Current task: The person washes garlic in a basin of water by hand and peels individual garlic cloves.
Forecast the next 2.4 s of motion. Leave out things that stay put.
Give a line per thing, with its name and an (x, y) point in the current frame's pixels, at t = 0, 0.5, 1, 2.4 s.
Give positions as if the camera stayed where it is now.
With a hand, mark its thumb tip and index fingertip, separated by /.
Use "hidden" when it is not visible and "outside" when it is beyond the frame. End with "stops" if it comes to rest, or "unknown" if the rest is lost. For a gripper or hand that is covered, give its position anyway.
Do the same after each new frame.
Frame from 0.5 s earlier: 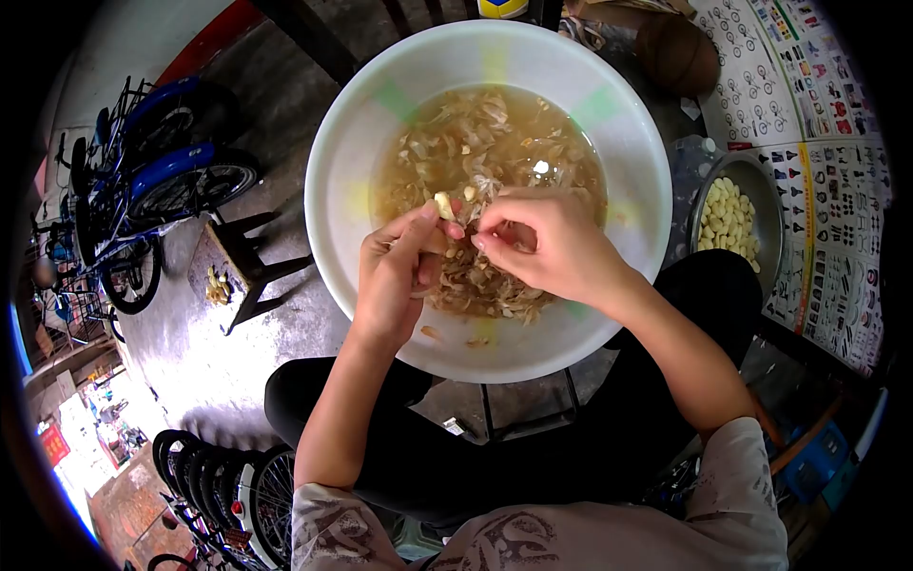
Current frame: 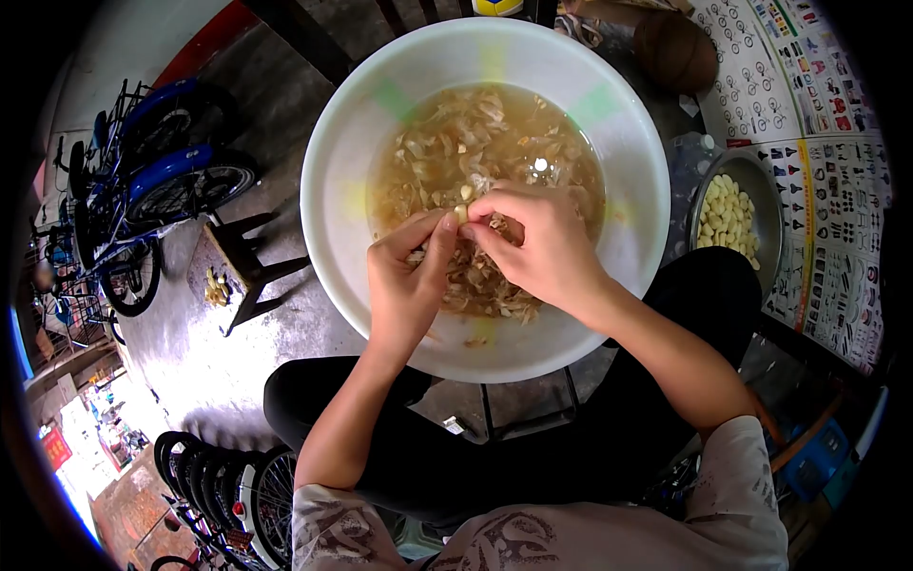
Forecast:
pale garlic clove: (461, 214) (458, 222) (464, 232) (457, 237)
left hand: (449, 223)/(457, 220) (458, 231)/(465, 234) (457, 237)/(466, 244) (461, 250)/(461, 248)
right hand: (474, 232)/(479, 220) (476, 242)/(476, 237) (486, 243)/(491, 235) (491, 233)/(497, 230)

